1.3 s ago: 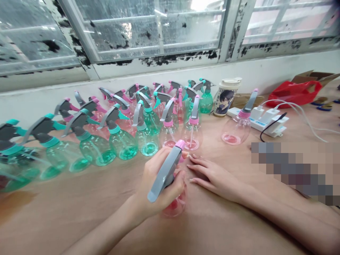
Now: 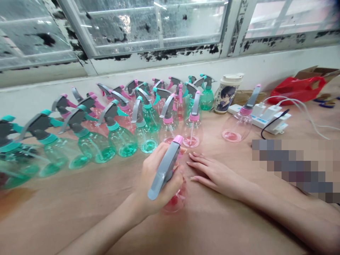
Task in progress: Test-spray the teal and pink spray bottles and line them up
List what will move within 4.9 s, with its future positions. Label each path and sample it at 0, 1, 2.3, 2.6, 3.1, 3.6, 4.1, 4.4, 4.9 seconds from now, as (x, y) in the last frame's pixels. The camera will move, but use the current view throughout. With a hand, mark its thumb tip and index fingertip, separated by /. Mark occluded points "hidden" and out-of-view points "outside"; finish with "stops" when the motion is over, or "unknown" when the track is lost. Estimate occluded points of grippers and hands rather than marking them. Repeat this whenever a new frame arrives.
left hand: (180, 166)/(186, 160) (184, 163)/(184, 162) (181, 165)/(184, 159) (180, 166)/(184, 158) (183, 161)/(182, 167) (185, 164)/(186, 156) (182, 165)/(185, 157) (182, 165)/(185, 158) (184, 161)/(183, 164)

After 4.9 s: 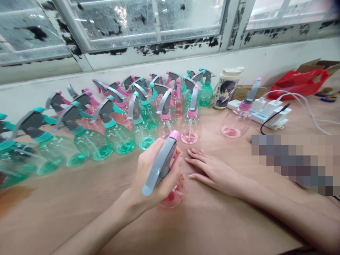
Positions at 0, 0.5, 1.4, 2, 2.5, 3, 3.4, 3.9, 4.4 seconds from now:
pink spray bottle with grey trigger head: (169, 181) (169, 180) (163, 177) (227, 147) (218, 125) (213, 119) stops
left hand: (180, 158)/(180, 161) (181, 160)/(176, 161) (181, 170)/(170, 138) (182, 197)/(182, 172) (183, 191)/(186, 170) (183, 192)/(188, 170) (181, 192)/(187, 170) (178, 187)/(185, 167) unknown
right hand: (191, 177)/(185, 160) (191, 178)/(186, 160) (153, 210)/(150, 176) (225, 164)/(226, 142) (212, 135)/(221, 119) (209, 128)/(217, 115) (212, 126)/(221, 109) (240, 104)/(247, 98) (237, 113)/(241, 109)

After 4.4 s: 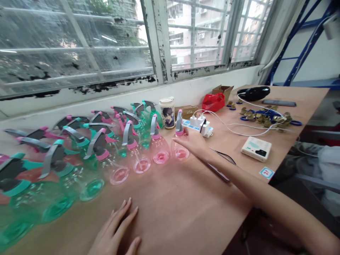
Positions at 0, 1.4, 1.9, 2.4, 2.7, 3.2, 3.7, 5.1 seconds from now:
pink spray bottle with grey trigger head: (181, 142) outside outside outside outside outside hidden outside
right hand: (174, 139)/(178, 134) outside/(100, 228) (129, 232)/(126, 209) (131, 233)/(125, 211) (133, 232)/(126, 210) stops

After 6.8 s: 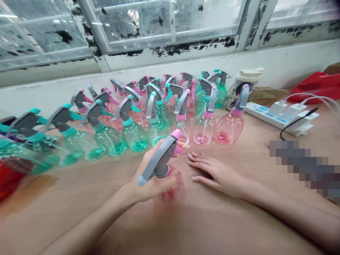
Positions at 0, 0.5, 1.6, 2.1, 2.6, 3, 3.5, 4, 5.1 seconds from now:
pink spray bottle with grey trigger head: hidden (169, 178) hidden (169, 178) (169, 179) (168, 180) (171, 180) (197, 186) (257, 120)
right hand: (194, 181)/(187, 163) (195, 181)/(186, 164) (195, 181)/(186, 163) (195, 180)/(187, 163) (194, 180)/(187, 163) (194, 180)/(187, 163) (195, 191)/(186, 165) unknown

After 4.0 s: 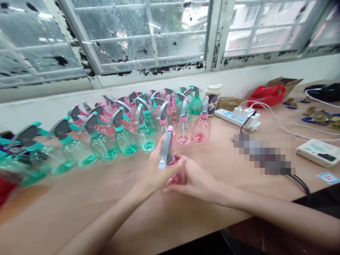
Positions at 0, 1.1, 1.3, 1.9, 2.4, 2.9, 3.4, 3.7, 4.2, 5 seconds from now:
pink spray bottle with grey trigger head: (173, 169) (222, 122) (221, 121) (219, 121) (221, 124) stops
teal spray bottle with grey trigger head: (19, 163) (19, 163) (19, 163) (19, 163) (19, 163) (19, 163) (19, 163) (17, 175) (22, 178) (92, 214)

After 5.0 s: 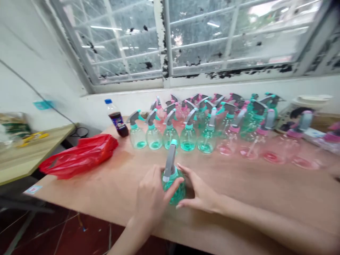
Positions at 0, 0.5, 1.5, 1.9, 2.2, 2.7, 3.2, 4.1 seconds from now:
teal spray bottle with grey trigger head: (173, 183) (228, 173) (236, 167) (238, 166) (237, 167) (237, 167) (238, 166) (232, 169)
left hand: (179, 176)/(168, 173) (243, 172)/(230, 158) (244, 156)/(246, 150) (245, 156)/(246, 151) (243, 154)/(242, 153) (244, 154)/(245, 150) (246, 153)/(242, 151) (246, 162)/(242, 150)
right hand: (178, 210)/(178, 165) (229, 196)/(225, 161) (239, 177)/(230, 168) (238, 171)/(232, 165) stops

